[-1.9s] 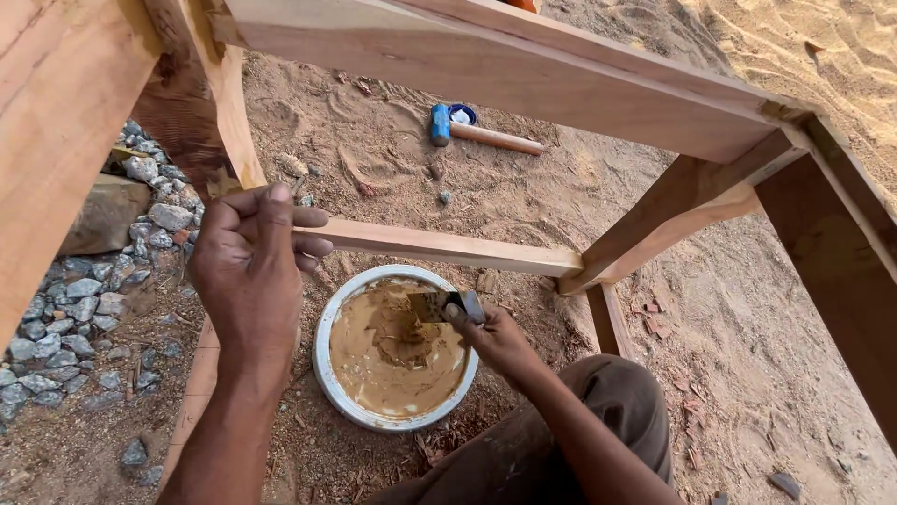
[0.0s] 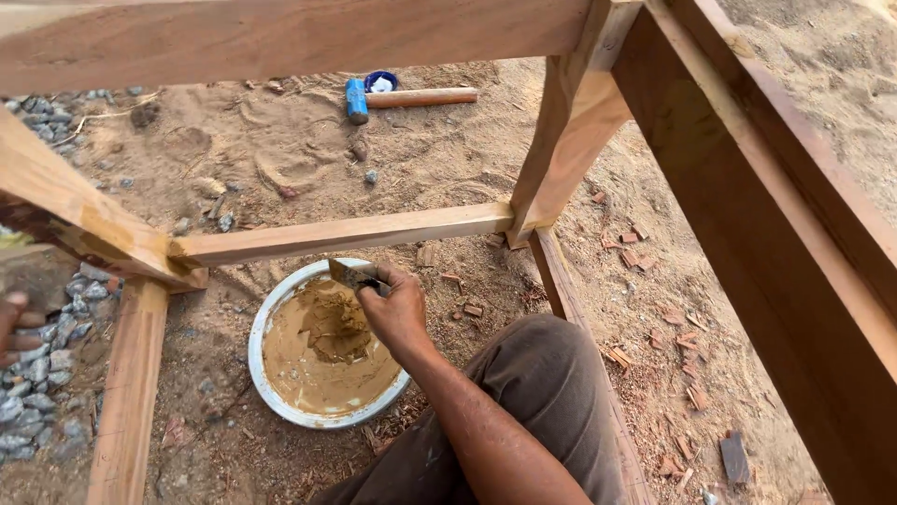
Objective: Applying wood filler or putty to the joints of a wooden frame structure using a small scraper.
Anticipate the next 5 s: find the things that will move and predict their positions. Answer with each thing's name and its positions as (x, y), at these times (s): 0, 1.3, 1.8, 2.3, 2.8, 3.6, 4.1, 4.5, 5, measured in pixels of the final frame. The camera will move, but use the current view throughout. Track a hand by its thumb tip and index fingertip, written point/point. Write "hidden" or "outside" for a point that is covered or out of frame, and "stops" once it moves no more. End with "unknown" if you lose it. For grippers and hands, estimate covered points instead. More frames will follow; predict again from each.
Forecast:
small blue metal putty scraper: (356, 276) (368, 294) (367, 328) (362, 341) (354, 336) (449, 263) (425, 257) (464, 239) (434, 251)
right hand: (366, 291)/(362, 276) (374, 299)/(375, 288) (363, 344)/(357, 332) (371, 343)/(357, 347) (357, 345)/(351, 343) (457, 271)/(462, 266) (434, 278)/(436, 271) (471, 268)/(471, 261) (448, 275)/(452, 262)

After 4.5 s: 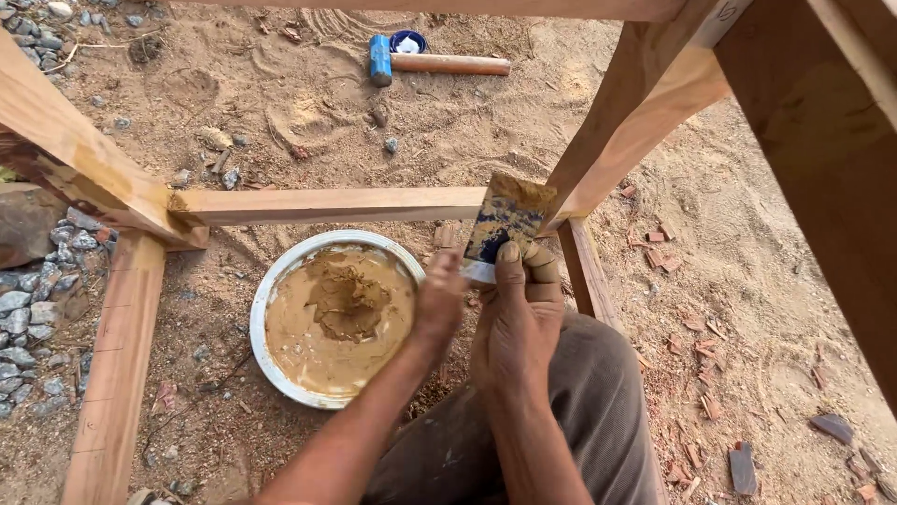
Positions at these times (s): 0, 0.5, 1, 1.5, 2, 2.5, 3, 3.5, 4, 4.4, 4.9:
small blue metal putty scraper: (503, 227) (469, 237) (488, 225) (518, 259) (555, 268) (541, 233) (538, 232) (542, 234) (547, 243) (544, 226) (548, 227)
left hand: (455, 257)/(478, 260) (479, 252)/(546, 245) (464, 257)/(470, 249) (331, 200)/(334, 189) (189, 232)/(194, 221) (161, 224)/(163, 211) (172, 230)/(170, 219) (175, 223)/(173, 214) (181, 226)/(177, 216) (189, 232)/(180, 223) (195, 234)/(182, 221)
right hand: (509, 261)/(508, 253) (482, 266)/(488, 251) (499, 246)/(498, 240) (519, 265)/(529, 256) (541, 270)/(542, 264) (526, 234)/(549, 235) (525, 228)/(539, 227) (534, 239)/(539, 232) (528, 249)/(543, 244) (533, 224)/(550, 227) (534, 234)/(539, 230)

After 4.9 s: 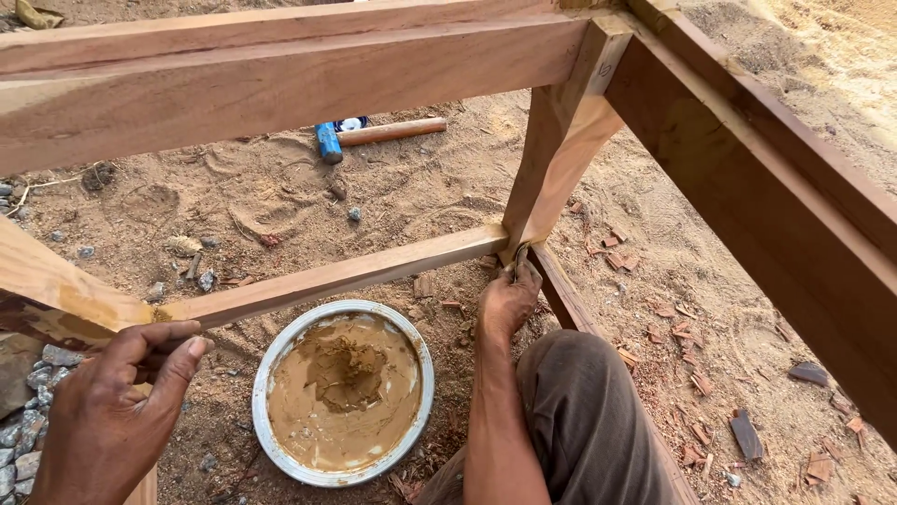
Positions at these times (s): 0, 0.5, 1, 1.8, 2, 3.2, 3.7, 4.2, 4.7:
small blue metal putty scraper: (517, 261) (509, 291) (514, 274) (500, 279) (502, 275) (508, 270) (503, 288) (503, 280) (481, 291)
left hand: (198, 352)/(180, 342) (188, 364)/(179, 346) (203, 360)/(193, 346) (199, 367)/(191, 352) (208, 369)/(202, 353) (222, 379)/(217, 365) (238, 382)/(235, 367) (236, 386)/(232, 373) (238, 385)/(231, 373)
right hand: (507, 270)/(510, 265) (499, 293)/(502, 280) (504, 278)/(514, 270) (507, 294)/(509, 286) (518, 292)/(517, 284) (528, 274)/(524, 274) (492, 299)/(499, 310) (503, 282)/(505, 287) (491, 283)/(486, 286)

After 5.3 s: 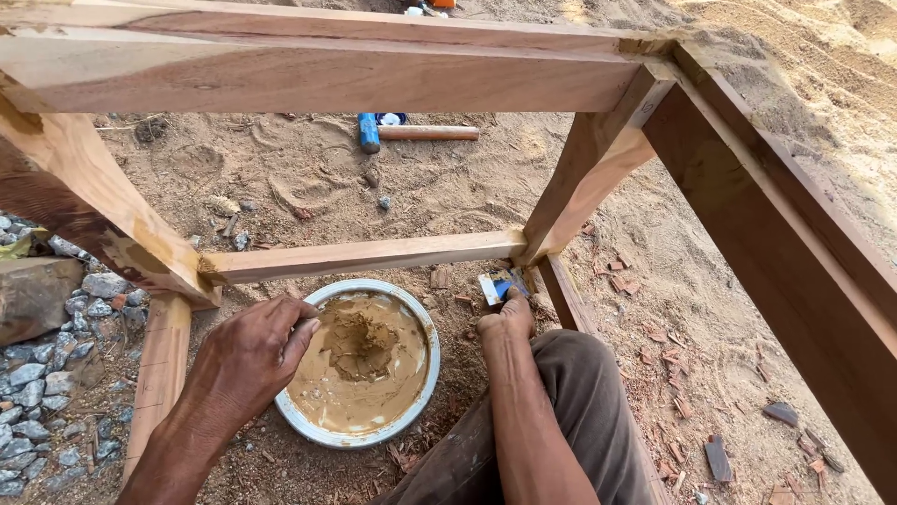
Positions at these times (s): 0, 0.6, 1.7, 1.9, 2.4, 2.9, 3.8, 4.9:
small blue metal putty scraper: (505, 286) (517, 276) (509, 248) (507, 244) (511, 236) (605, 228) hidden (621, 103)
left hand: (312, 330)/(308, 320) (314, 329)/(310, 319) (319, 310)/(319, 300) (314, 303)/(316, 294) (305, 255)/(295, 254) (285, 176)/(281, 168) (230, 196)/(226, 196) (255, 218)/(250, 215)
right hand: (515, 285)/(510, 285) (523, 280)/(521, 279) (523, 252)/(530, 246) (524, 246)/(528, 238) (536, 235)/(524, 224) (637, 227)/(601, 202) unknown

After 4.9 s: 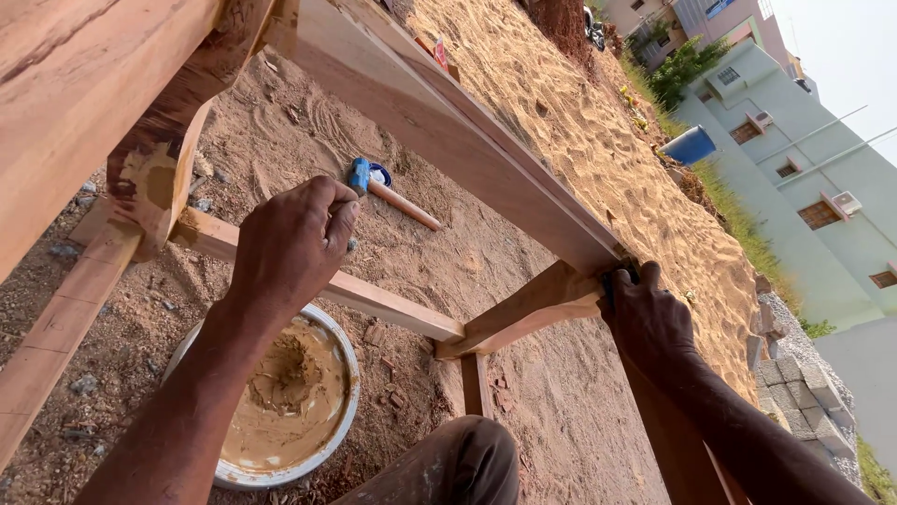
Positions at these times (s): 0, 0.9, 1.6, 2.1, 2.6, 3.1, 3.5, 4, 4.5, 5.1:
small blue metal putty scraper: (617, 278) (611, 268) (625, 284) (638, 297) (630, 261) (636, 263) (652, 262) (672, 261) (652, 267) (643, 230)
right hand: (599, 303)/(622, 271) (600, 317)/(627, 267) (610, 287)/(634, 275) (627, 326)/(625, 295) (609, 318)/(609, 269) (625, 305)/(618, 268) (629, 293)/(632, 289) (681, 271)/(653, 258) (663, 304)/(643, 265) (622, 276)/(620, 275)

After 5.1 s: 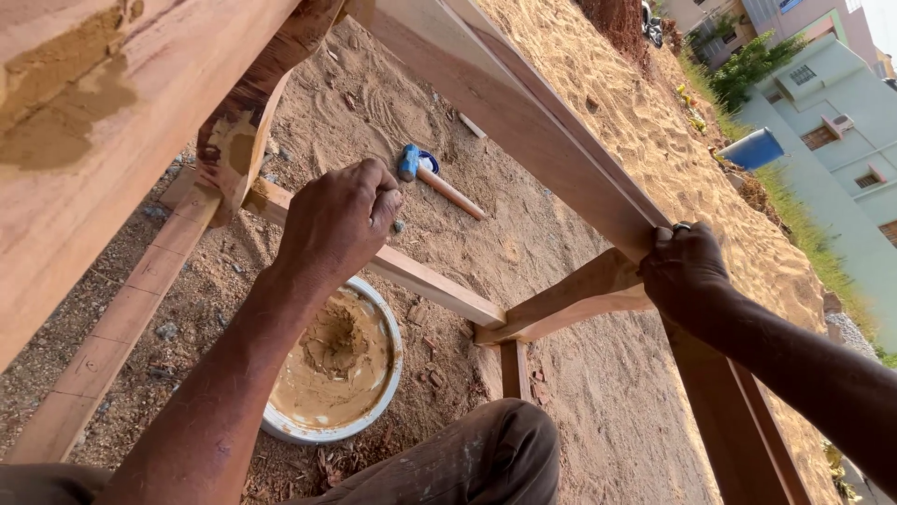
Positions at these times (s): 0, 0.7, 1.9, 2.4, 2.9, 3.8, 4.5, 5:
small blue metal putty scraper: (678, 229) hidden (620, 305) (601, 296) (629, 272) (623, 263) (577, 279) (582, 319)
left hand: (394, 194)/(387, 188) (405, 201)/(401, 194) (409, 198)/(398, 193) (413, 194)/(403, 187) (405, 197)/(395, 190) (405, 198)/(395, 193) (403, 201)/(395, 197) (427, 217)/(418, 215)
right hand: (653, 274)/(651, 273) outside (648, 318)/(624, 299) (611, 293)/(604, 294) (645, 268)/(637, 273) (634, 257)/(633, 271) (593, 276)/(591, 288) (598, 313)/(601, 316)

